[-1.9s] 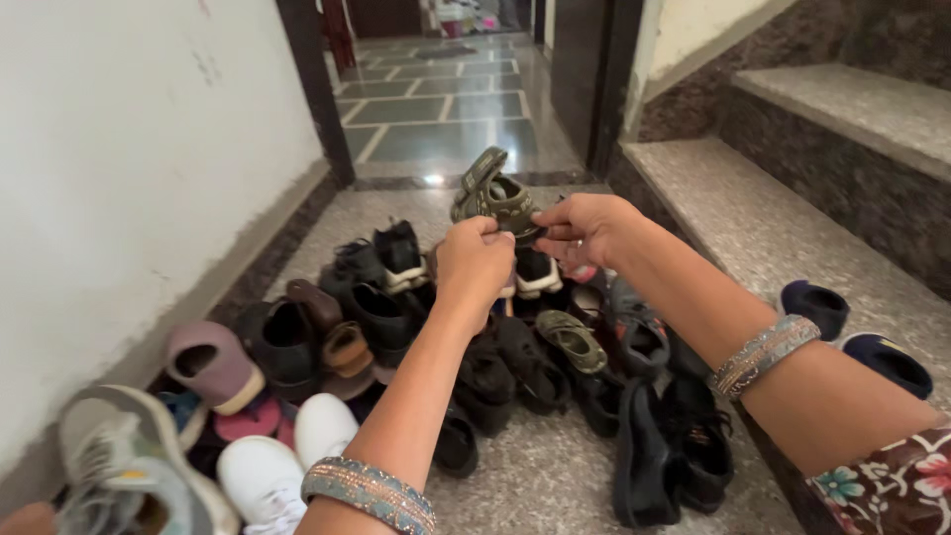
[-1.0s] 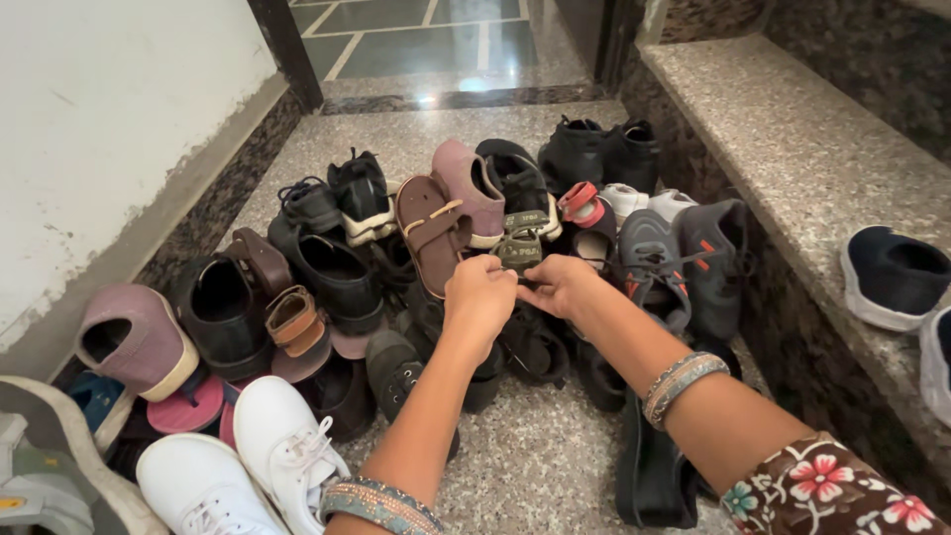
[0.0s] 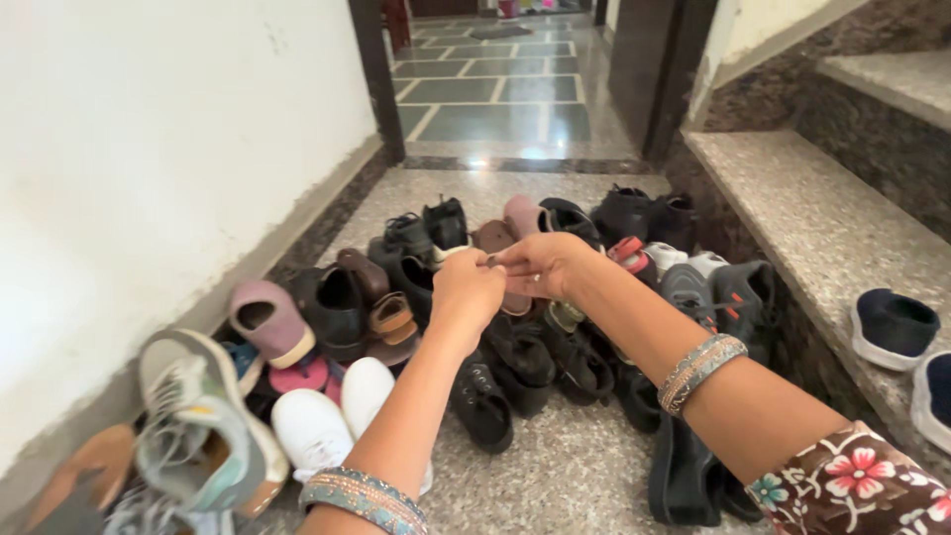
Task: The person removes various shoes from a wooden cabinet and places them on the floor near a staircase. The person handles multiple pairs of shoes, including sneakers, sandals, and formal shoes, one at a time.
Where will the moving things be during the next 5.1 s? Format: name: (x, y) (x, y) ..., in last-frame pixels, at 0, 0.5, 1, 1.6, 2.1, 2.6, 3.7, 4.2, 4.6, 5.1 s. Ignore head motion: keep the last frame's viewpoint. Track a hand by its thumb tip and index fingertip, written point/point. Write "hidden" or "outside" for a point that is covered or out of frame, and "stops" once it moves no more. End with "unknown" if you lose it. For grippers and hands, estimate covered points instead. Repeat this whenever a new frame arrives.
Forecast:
left hand: (501, 270)/(492, 266) (307, 269)/(317, 267) outside unknown
right hand: (503, 256)/(499, 256) (316, 245)/(312, 251) (5, 307)/(2, 296) unknown

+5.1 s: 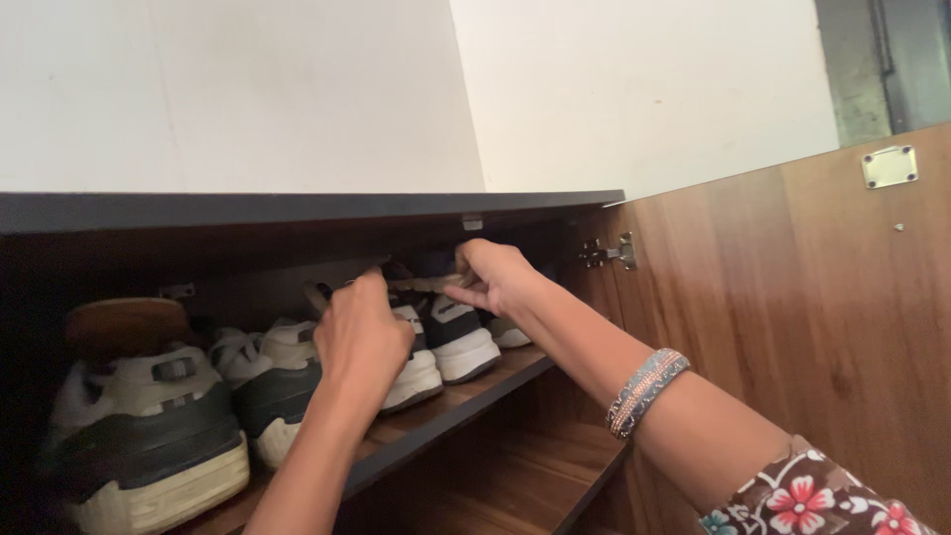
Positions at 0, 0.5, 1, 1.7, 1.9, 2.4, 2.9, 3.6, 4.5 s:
navy and red child's sandal: (428, 276) (472, 272) (604, 265) outside outside hidden hidden hidden hidden
left hand: (391, 325)/(382, 299) (420, 326)/(412, 303) (577, 320)/(569, 300) outside/(934, 245) outside outside unknown
right hand: (457, 261)/(456, 262) (509, 270)/(507, 274) (638, 271)/(626, 267) outside outside unknown

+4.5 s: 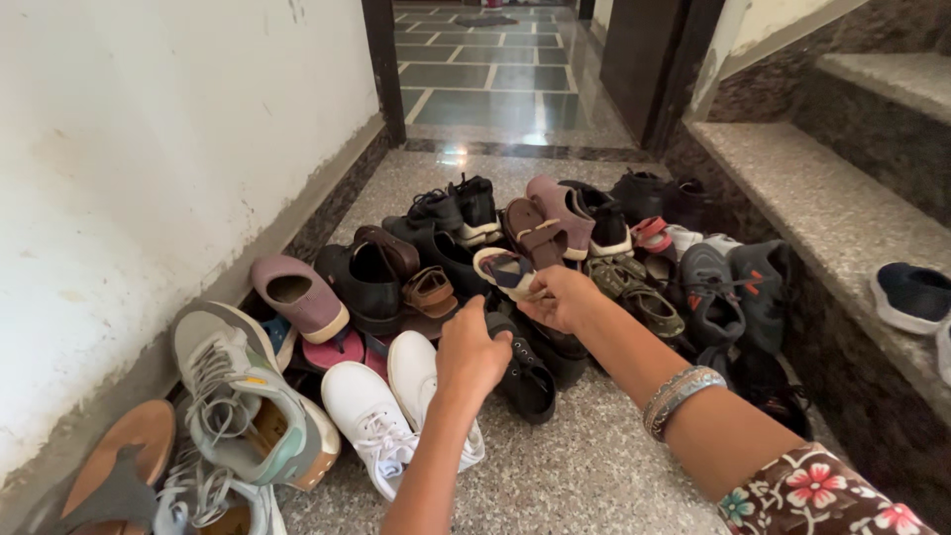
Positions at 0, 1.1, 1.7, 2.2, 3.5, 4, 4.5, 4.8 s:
navy and red child's sandal: (510, 275) (516, 321) (511, 362) (492, 528) hidden hidden hidden hidden
left hand: (507, 333)/(476, 294) (502, 356)/(475, 320) (339, 338)/(317, 302) outside unknown
right hand: (534, 284)/(534, 291) (532, 335)/(531, 340) (359, 279)/(355, 285) outside unknown

